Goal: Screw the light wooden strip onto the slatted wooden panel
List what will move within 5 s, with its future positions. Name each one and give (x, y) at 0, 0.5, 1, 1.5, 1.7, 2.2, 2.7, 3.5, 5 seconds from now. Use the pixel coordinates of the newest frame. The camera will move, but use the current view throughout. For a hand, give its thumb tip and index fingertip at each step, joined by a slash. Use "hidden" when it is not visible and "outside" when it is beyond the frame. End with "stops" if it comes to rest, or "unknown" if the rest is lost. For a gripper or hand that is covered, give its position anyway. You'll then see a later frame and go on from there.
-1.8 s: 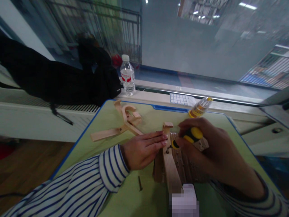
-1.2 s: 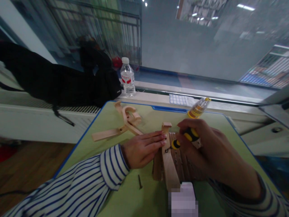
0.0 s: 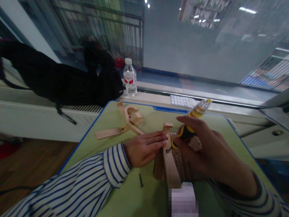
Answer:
right hand: (177, 141)/(175, 121) (178, 147)/(172, 125) (176, 149)/(170, 127) (174, 148)/(169, 127) (174, 150)/(167, 128) (177, 144)/(172, 121) (175, 139)/(177, 123) (175, 147)/(170, 123) (176, 143)/(172, 119)

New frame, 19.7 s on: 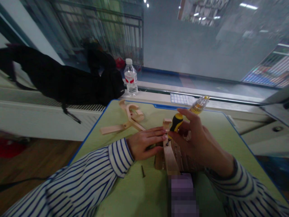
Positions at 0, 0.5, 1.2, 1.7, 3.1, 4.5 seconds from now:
right hand: (173, 135)/(176, 112) (175, 137)/(172, 116) (171, 138)/(173, 120) (175, 137)/(174, 117) stops

